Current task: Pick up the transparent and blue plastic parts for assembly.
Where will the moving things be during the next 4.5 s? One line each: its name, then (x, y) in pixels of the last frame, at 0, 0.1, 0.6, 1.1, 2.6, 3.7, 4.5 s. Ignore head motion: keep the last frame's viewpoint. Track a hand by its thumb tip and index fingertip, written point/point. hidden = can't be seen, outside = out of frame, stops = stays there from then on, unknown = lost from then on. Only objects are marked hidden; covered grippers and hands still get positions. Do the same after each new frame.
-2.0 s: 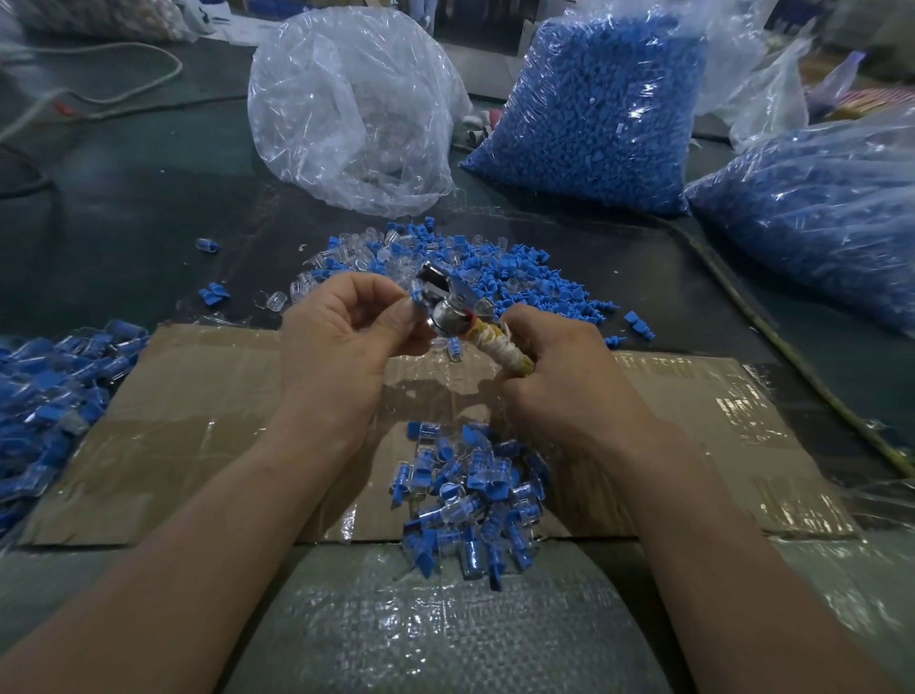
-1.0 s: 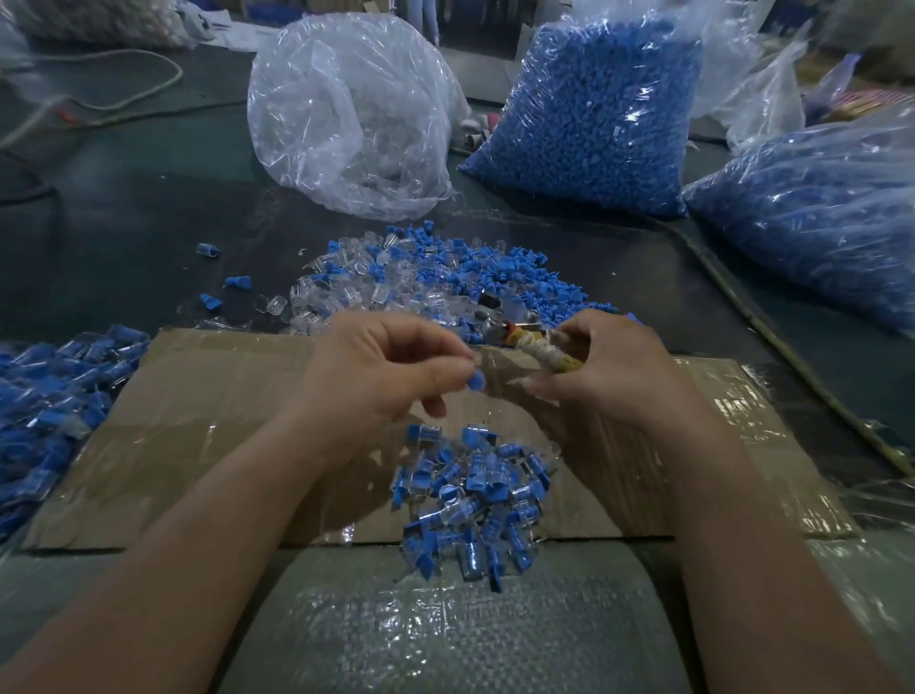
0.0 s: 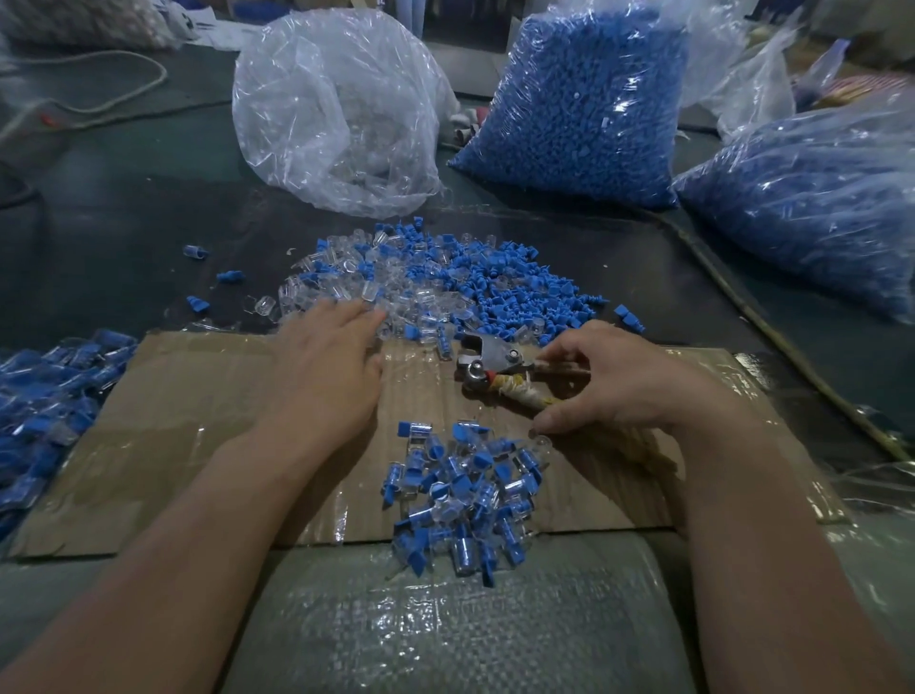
pliers with wrapped handle: (525, 389) (517, 388) (623, 391) stops
clear plastic cap: hidden hidden (386, 353) (396, 322) (430, 349) stops
small blue plastic insert: hidden hidden hidden (574, 335) (443, 346) (444, 350) (450, 344)
left hand: (381, 337)/(381, 281) (376, 337)/(383, 288) (377, 343)/(391, 328) (391, 322)/(395, 294) (428, 344)/(442, 331) (440, 360)/(434, 346) (432, 363)/(443, 340)
right hand: (520, 423)/(530, 364) (517, 398)/(531, 375) (586, 308)/(583, 310) (571, 322)/(566, 322) (430, 373)/(452, 342) (432, 379)/(421, 322) (445, 362)/(444, 305)

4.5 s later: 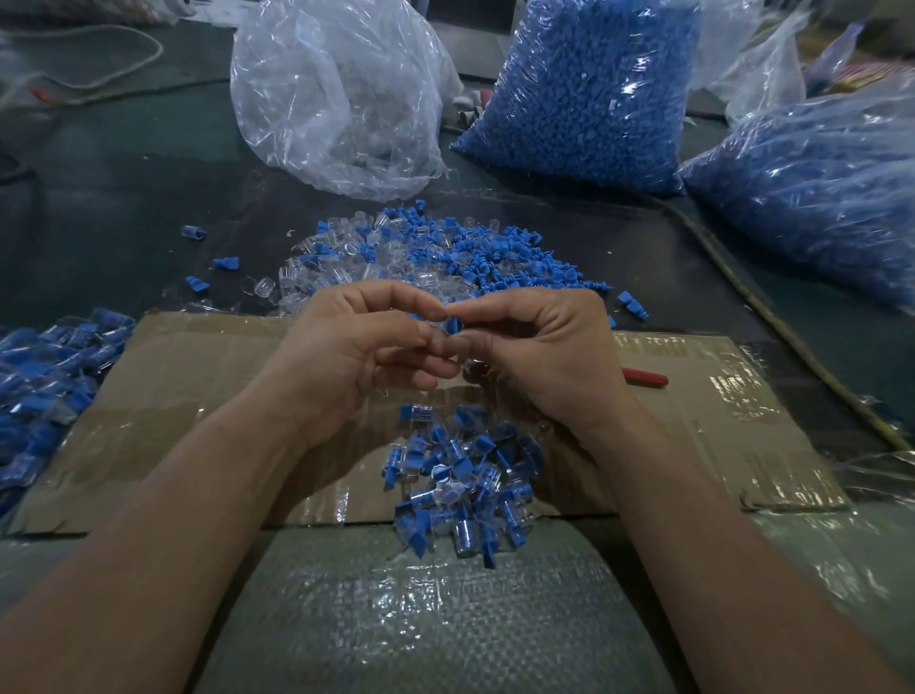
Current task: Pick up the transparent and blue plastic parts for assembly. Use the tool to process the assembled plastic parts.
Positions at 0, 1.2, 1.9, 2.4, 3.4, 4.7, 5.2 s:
pliers with wrapped handle: (631, 376) (631, 376) (527, 385) (527, 365) (489, 316) (488, 324) (525, 340)
clear plastic cap: (436, 328) (438, 340) (421, 318) (419, 317) (412, 288) (417, 289) (465, 366)
small blue plastic insert: (452, 326) (446, 340) (425, 312) (418, 310) (408, 279) (408, 282) (468, 373)
left hand: (433, 345)/(444, 322) (439, 351)/(438, 340) (419, 326)/(416, 316) (412, 323)/(410, 314) (414, 294)/(411, 285) (408, 291)/(406, 287) (456, 373)/(466, 366)
right hand: (446, 344)/(446, 287) (438, 351)/(434, 296) (542, 431)/(533, 338) (541, 392)/(529, 356) (490, 346)/(492, 306) (486, 355)/(483, 325) (499, 373)/(529, 327)

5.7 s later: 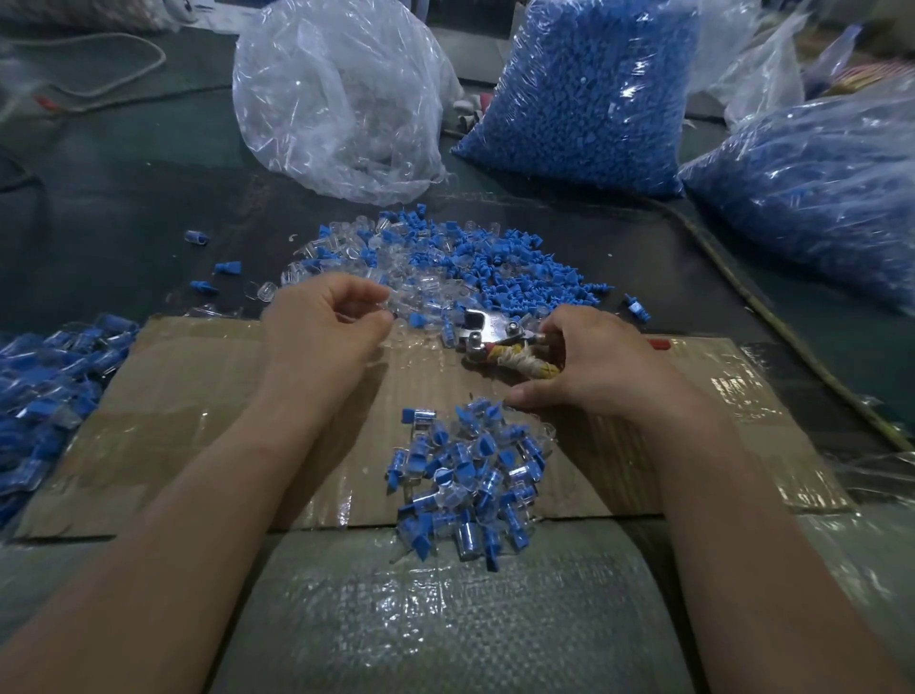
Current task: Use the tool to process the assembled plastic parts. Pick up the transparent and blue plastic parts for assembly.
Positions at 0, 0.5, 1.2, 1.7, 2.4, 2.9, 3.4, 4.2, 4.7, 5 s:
pliers with wrapped handle: (523, 361) (511, 358) (623, 363) stops
clear plastic cap: hidden (405, 341) (423, 314) (435, 323) (441, 323) (445, 327) (445, 340) (442, 336) (440, 341) (439, 344)
small blue plastic insert: hidden hidden (591, 325) (542, 271) (454, 328) (453, 329) (452, 336) (458, 332) (449, 351) (448, 342)
left hand: (388, 311)/(393, 292) (407, 334)/(415, 312) (411, 315)/(419, 298) (422, 320)/(436, 309) (438, 326)/(453, 320) (452, 319)/(442, 331) (452, 344)/(454, 336) (443, 347)/(448, 330) (448, 363)/(444, 349) (444, 360)/(441, 346)
right hand: (494, 397)/(530, 336) (498, 355)/(516, 336) (588, 316)/(588, 315) (533, 277)/(531, 255) (438, 339)/(448, 313) (446, 351)/(436, 317) (434, 358)/(453, 336) (444, 354)/(446, 325) (430, 375)/(432, 341) (435, 367)/(430, 330)

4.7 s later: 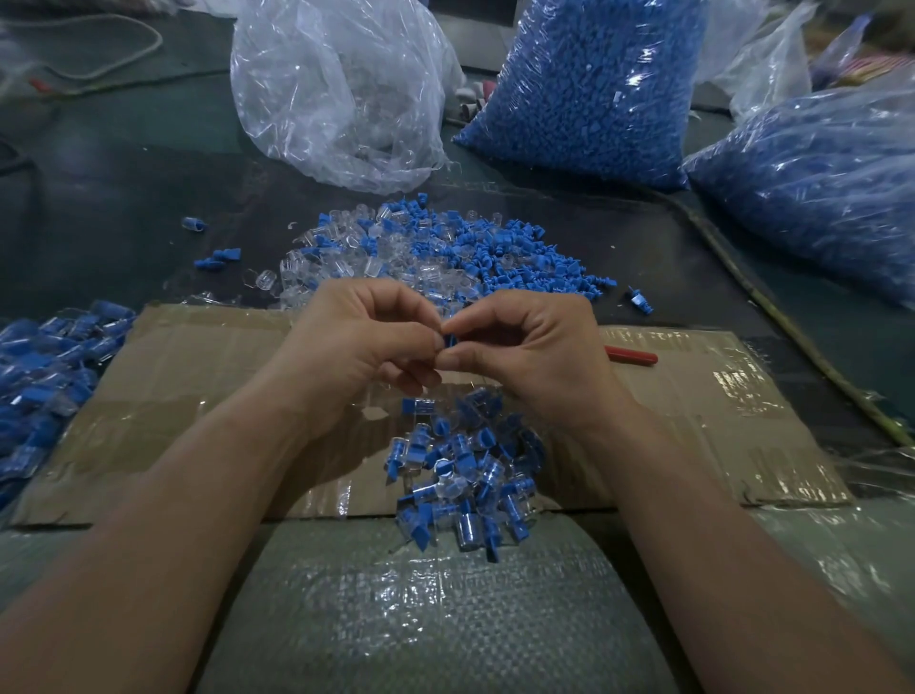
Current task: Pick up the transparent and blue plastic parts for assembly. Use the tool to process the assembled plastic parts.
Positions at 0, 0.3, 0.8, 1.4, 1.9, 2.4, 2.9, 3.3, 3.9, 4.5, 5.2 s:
pliers with wrapped handle: (622, 355) (622, 355) (622, 355) (622, 355) (522, 354) (522, 296) (492, 320) (495, 322) (494, 324) (534, 303) (523, 349)
clear plastic cap: (441, 331) (440, 334) (443, 344) (427, 318) (428, 311) (418, 291) (418, 285) (426, 288) (425, 291) (451, 312) hidden
small blue plastic insert: (450, 341) (450, 332) (450, 343) (433, 315) (429, 304) (416, 282) (412, 276) (418, 280) (416, 282) (455, 319) hidden
left hand: (449, 353)/(445, 339) (445, 350)/(442, 336) (446, 359)/(444, 348) (432, 330)/(425, 322) (424, 322)/(420, 311) (414, 297)/(411, 287) (420, 288)/(414, 280) (420, 295)/(419, 282) (420, 293)/(417, 284) (440, 316)/(448, 314) (384, 292)/(387, 284)
right hand: (431, 365)/(433, 331) (436, 357)/(431, 319) (441, 358)/(436, 314) (526, 359)/(541, 299) (516, 375)/(525, 339) (529, 328)/(524, 296) (490, 350)/(490, 313) (488, 348)/(488, 328) (491, 346)/(489, 330) (522, 334)/(531, 303) (490, 390)/(513, 315)

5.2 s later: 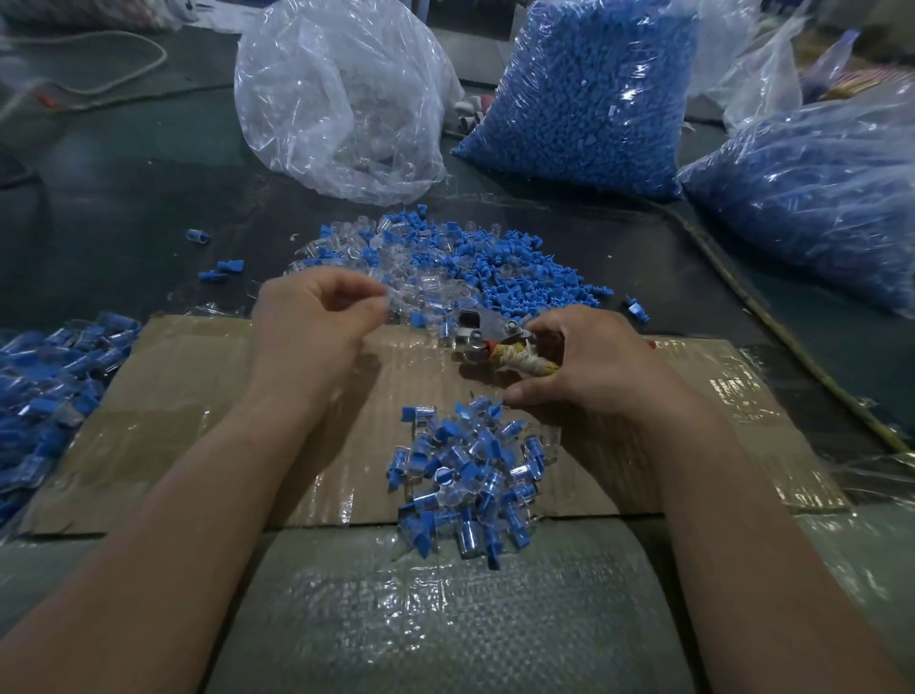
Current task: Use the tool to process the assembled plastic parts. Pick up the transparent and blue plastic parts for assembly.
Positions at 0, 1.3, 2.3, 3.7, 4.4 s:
pliers with wrapped handle: (522, 358) (623, 362) stops
clear plastic cap: hidden (407, 315) (429, 312) (445, 328) hidden
small blue plastic insert: hidden (584, 295) (546, 286) (456, 334) (450, 342)
left hand: (385, 303)/(388, 295) (407, 307)/(405, 304) (424, 326)/(429, 307) (446, 336)/(444, 326) (454, 362)/(456, 348)
right hand: (489, 399)/(512, 324) (585, 291)/(579, 292) (536, 287)/(545, 283) (446, 354)/(444, 328) (433, 362)/(450, 340)

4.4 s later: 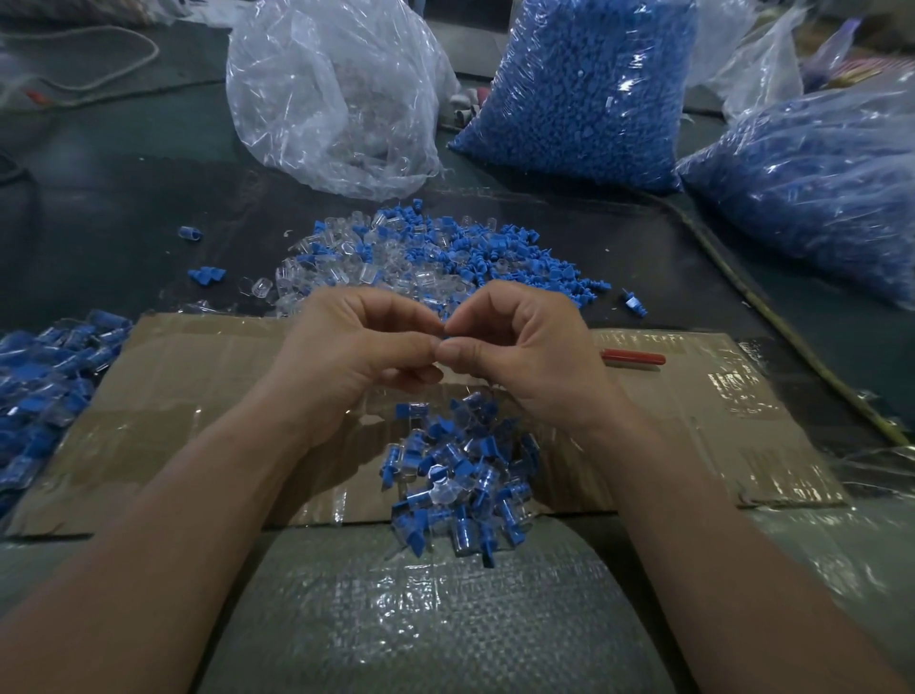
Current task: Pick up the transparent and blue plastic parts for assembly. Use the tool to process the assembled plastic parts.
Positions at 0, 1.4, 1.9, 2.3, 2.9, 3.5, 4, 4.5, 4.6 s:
pliers with wrapped handle: (618, 356) (618, 356) (618, 356) (530, 373) (526, 295) (493, 317) (489, 326) stops
clear plastic cap: hidden (432, 340) (418, 322) (420, 321) (405, 300) (414, 294) stops
small blue plastic insert: (443, 338) (441, 338) (423, 317) (423, 316) (405, 291) (410, 286) stops
left hand: (447, 358)/(450, 344) (434, 353)/(435, 342) (418, 328)/(415, 321) (417, 330)/(417, 319) (402, 307)/(400, 296) (405, 298)/(406, 290) (411, 301)/(410, 291) stops
right hand: (427, 358)/(443, 335) (437, 350)/(429, 325) (532, 362)/(543, 319) (534, 408)/(535, 352) (543, 332)/(542, 316) (498, 349)/(495, 317) (492, 357)/(495, 329) (491, 361)/(499, 347) (491, 359)/(498, 347)

